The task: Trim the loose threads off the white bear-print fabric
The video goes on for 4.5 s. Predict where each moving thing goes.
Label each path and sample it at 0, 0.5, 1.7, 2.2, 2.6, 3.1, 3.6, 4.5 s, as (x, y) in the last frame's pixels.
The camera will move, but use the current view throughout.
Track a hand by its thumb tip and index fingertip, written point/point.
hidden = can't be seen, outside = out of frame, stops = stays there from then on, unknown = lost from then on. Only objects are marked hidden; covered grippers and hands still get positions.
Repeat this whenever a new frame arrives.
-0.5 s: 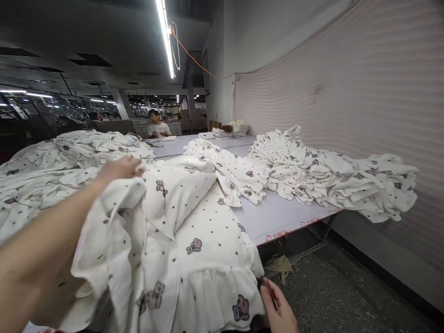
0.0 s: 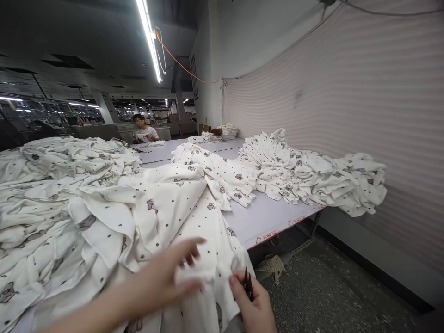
white bear-print fabric bundle: (182, 231) (178, 241) (176, 245) (176, 246) (177, 245) (178, 241) (178, 240) (181, 234)
black thread snips: (248, 285) (238, 315) (227, 319) (230, 318) (232, 313) (234, 307) (234, 291) (245, 291)
left hand: (190, 269)/(199, 234) (188, 290)/(192, 281) (196, 300)/(206, 304) (198, 298)/(212, 302) (200, 297)/(214, 302) (210, 278)/(209, 288) (213, 287)/(213, 291) (191, 255)/(193, 249)
right hand: (232, 276)/(227, 280) (234, 313)/(223, 291) (222, 322)/(216, 302) (220, 320)/(217, 301) unknown

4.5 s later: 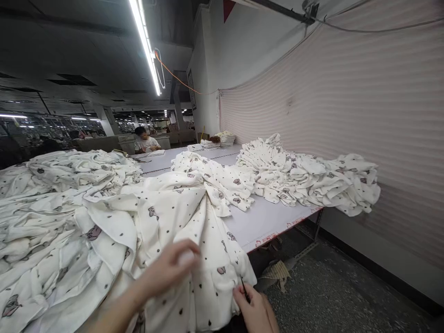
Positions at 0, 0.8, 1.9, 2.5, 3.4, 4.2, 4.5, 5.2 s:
white bear-print fabric bundle: (182, 239) (183, 237) (179, 239) (180, 236) (180, 235) (180, 234) (180, 233) (182, 228)
black thread snips: (246, 292) (242, 286) (225, 292) (229, 283) (235, 271) (242, 276) (252, 248) (261, 247)
left hand: (191, 256)/(193, 251) (187, 268)/(191, 265) (199, 277)/(201, 278) (210, 267)/(209, 272) (211, 276)/(209, 271) (136, 200)/(146, 210) (199, 288)/(197, 263) (171, 237)/(173, 238)
right hand: (234, 289)/(238, 302) (235, 282)/(229, 277) (215, 288)/(215, 279) (215, 266)/(211, 273) (215, 273)/(214, 262) (238, 269)/(234, 269) (244, 241)/(242, 242) (253, 239)/(252, 240)

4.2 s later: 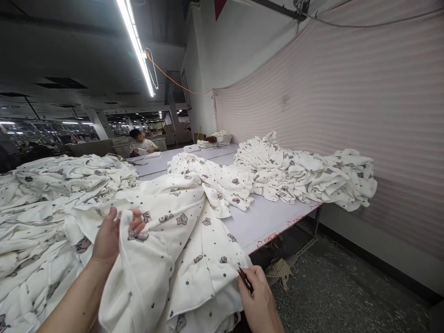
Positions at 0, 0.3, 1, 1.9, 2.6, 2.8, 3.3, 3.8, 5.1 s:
white bear-print fabric bundle: (179, 240) (179, 239) (181, 233) (180, 230) (179, 231) (179, 231) (178, 230) (177, 230) (170, 233)
black thread snips: (246, 280) (254, 251) (263, 249) (237, 275) (227, 278) (225, 272) (222, 264) (224, 266) (247, 198)
left hand: (130, 207)/(141, 217) (201, 296)/(198, 269) (169, 244)/(172, 244) (197, 253)/(197, 256) (200, 266)/(201, 270) (206, 261)/(205, 264) (209, 255)/(207, 259) (208, 249)/(207, 256) (165, 205)/(166, 202)
right hand: (241, 273)/(237, 273) (246, 244)/(244, 245) (255, 241)/(254, 242) (228, 267)/(223, 266) (214, 279)/(211, 275) (220, 267)/(219, 262) (212, 258)/(209, 262) (213, 264)/(212, 259) (238, 193)/(242, 198)

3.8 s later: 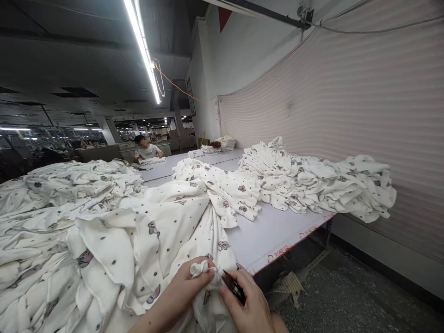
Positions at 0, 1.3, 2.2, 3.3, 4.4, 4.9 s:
white bear-print fabric bundle: (183, 244) (175, 248) (160, 258) (170, 250) (196, 240) (196, 239)
black thread snips: (234, 287) (258, 210) (201, 203) hidden (283, 299) (287, 299)
left hand: (217, 267)/(215, 276) (171, 216)/(171, 213) (178, 216)/(182, 208) (122, 270)/(136, 254) (245, 285)/(251, 296) (248, 291)/(250, 296)
right hand: (222, 284)/(221, 278) (248, 204)/(252, 210) (193, 202)/(195, 205) (207, 298)/(198, 292) (272, 292)/(271, 299) (271, 295)/(268, 284)

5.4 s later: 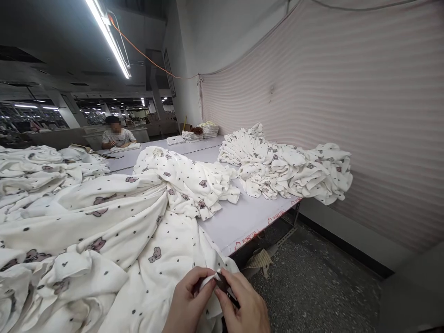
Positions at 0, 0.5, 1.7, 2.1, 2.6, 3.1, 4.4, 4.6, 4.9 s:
white bear-print fabric bundle: (147, 239) (149, 240) (149, 240) (147, 239) (147, 243) (150, 245) (145, 247) stops
black thread snips: (228, 290) (231, 291) (235, 290) (232, 287) (235, 289) (252, 292) (236, 318) (233, 311) (232, 315)
left hand: (214, 278)/(216, 277) (216, 277)/(216, 280) (216, 276)/(215, 280) (216, 277)/(215, 280) (217, 278)/(218, 284) (162, 229)/(166, 234) (189, 311)/(192, 322) (192, 311)/(184, 327) (191, 314)/(199, 319)
right hand: (221, 288)/(218, 270) (222, 288)/(219, 271) (224, 284)/(221, 273) (221, 284)/(215, 274) (224, 286)/(219, 283) (240, 285)/(242, 276) (227, 309)/(222, 300) (223, 306)/(221, 300) (218, 317)/(214, 310)

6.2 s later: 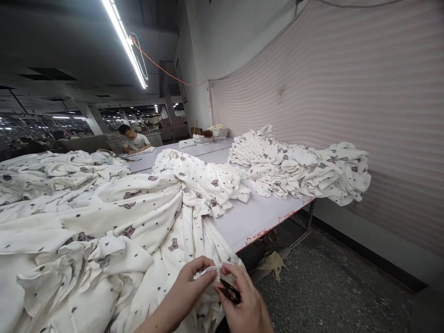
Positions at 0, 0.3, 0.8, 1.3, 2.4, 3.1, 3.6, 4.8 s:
black thread snips: (230, 292) (231, 288) (232, 280) (256, 276) (253, 282) (226, 293) (234, 286) (224, 280)
left hand: (216, 268)/(215, 275) (218, 273)/(221, 274) (217, 268)/(218, 273) (178, 226)/(178, 226) (230, 288)/(244, 265) (203, 266)/(201, 264) (203, 276)/(211, 279) (210, 264)/(211, 268)
right hand: (223, 278)/(222, 270) (224, 268)/(221, 273) (221, 275)/(217, 270) (242, 269)/(241, 270) (246, 276)/(247, 269) (218, 287)/(216, 278) (224, 275)/(224, 279) (216, 274)/(213, 267)

